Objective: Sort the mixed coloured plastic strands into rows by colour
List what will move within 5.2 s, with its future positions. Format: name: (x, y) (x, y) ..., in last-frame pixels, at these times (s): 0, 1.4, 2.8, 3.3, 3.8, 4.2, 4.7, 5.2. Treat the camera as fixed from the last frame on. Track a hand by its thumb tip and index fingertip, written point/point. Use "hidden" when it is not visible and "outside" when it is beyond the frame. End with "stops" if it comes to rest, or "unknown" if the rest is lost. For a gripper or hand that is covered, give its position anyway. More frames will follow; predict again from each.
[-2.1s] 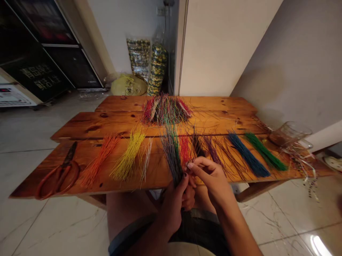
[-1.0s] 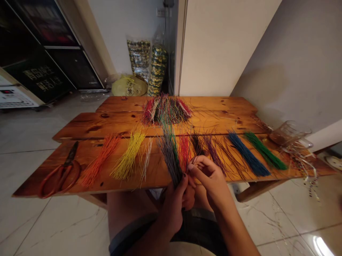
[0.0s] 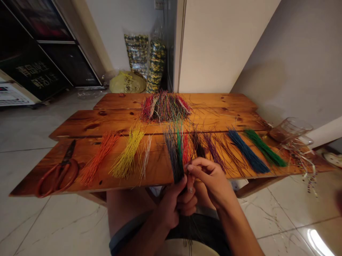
bundle of green and grey plastic strands: (178, 169) (164, 165) (178, 165) (178, 161) (177, 158) (176, 141) (172, 136) (170, 138)
small bunch of brown plastic strands: hidden (277, 140) (232, 155) stops
left hand: (185, 177)/(188, 193) (176, 169)/(177, 183) (188, 177)/(186, 190) unknown
right hand: (188, 167)/(188, 172) (267, 144)/(265, 145) (182, 165)/(184, 165) (179, 166)/(183, 162) (182, 162)/(185, 164) (179, 145)/(180, 149) (178, 139)/(175, 141) (178, 139)/(175, 142)

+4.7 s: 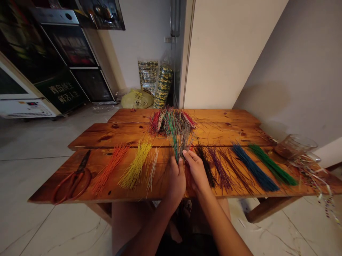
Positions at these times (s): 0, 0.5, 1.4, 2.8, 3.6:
bundle of green and grey plastic strands: (178, 149) (177, 151) (177, 153) (176, 153) (184, 154)
bunch of grey plastic strands: hidden (187, 143) (191, 147) (193, 151) (204, 152)
left hand: (181, 159)/(180, 157) (178, 160)/(177, 156) (180, 159)/(179, 154) (182, 160)/(183, 157) (188, 163)/(189, 160)
right hand: (184, 152)/(181, 154) (184, 152)/(182, 155) (187, 153)/(184, 150) (193, 153)/(187, 155) (205, 152)/(200, 155)

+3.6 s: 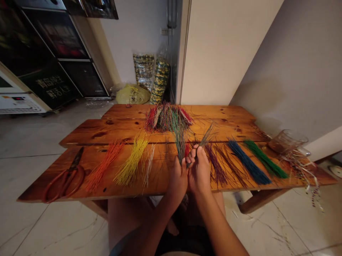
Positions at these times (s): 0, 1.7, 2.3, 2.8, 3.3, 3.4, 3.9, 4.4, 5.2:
bundle of green and grey plastic strands: (181, 149) hidden hidden (162, 158) (169, 161) (170, 162) (168, 163) (153, 164) (126, 165)
bunch of grey plastic strands: (200, 147) (168, 160) (163, 161) stops
right hand: (201, 147)/(196, 150) (164, 154)/(164, 153) (170, 158)/(170, 152) (177, 149)/(172, 145) (188, 138)/(184, 138) (191, 136)/(187, 136) (191, 132)/(187, 130) (222, 116)/(222, 116) (166, 134)/(165, 135)

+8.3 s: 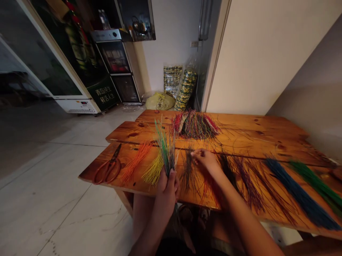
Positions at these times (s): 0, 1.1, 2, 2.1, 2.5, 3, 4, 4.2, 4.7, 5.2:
bundle of green and grey plastic strands: (168, 162) (179, 167) (193, 165) (193, 166) (194, 167) (190, 165) (171, 164) (177, 164) (181, 165) (185, 167)
left hand: (176, 167)/(177, 172) (187, 177)/(186, 176) (199, 175)/(200, 180) (200, 176)/(200, 175) (200, 177)/(201, 179) (197, 174)/(198, 179) (178, 171)/(178, 178) (186, 172)/(185, 172) unknown
right hand: (192, 153)/(195, 154) (222, 146)/(221, 148) (218, 160)/(214, 160) (207, 168)/(205, 167) (206, 167)/(205, 170) (211, 164)/(210, 166) (194, 155)/(197, 158) (194, 164)/(191, 165) (226, 163)/(223, 165) (210, 170)/(207, 171)

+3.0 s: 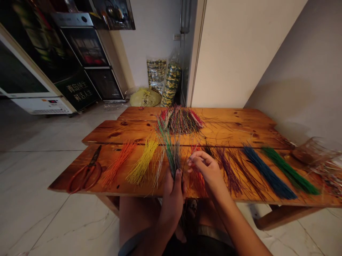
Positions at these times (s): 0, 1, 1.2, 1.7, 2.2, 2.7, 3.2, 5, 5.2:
bundle of green and grey plastic strands: (174, 161) (154, 161) (161, 161) (165, 162) (169, 163) (172, 164) (171, 165) hidden (170, 162)
left hand: (180, 168)/(182, 173) (161, 168)/(162, 175) (169, 168)/(169, 168) unknown
right hand: (192, 158)/(192, 159) (179, 150)/(182, 153) (177, 159)/(175, 161) (206, 155)/(204, 157) (193, 163)/(191, 164) (186, 164)/(184, 170) (184, 165)/(179, 169) (179, 158)/(179, 159) (179, 159)/(180, 161)

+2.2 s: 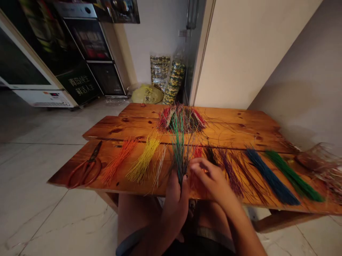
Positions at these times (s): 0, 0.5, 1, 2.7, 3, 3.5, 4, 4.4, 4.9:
bundle of green and grey plastic strands: (170, 163) (174, 164) (173, 165) hidden (172, 162) (172, 163) (176, 161) (179, 159) (185, 161)
right hand: (195, 164)/(193, 165) (189, 165)/(187, 171) (187, 166)/(181, 169) (182, 159)/(181, 160) (182, 160)/(182, 162) (189, 159)/(186, 160) (250, 141)/(248, 141) (212, 151)/(209, 151) (222, 146)/(221, 146)

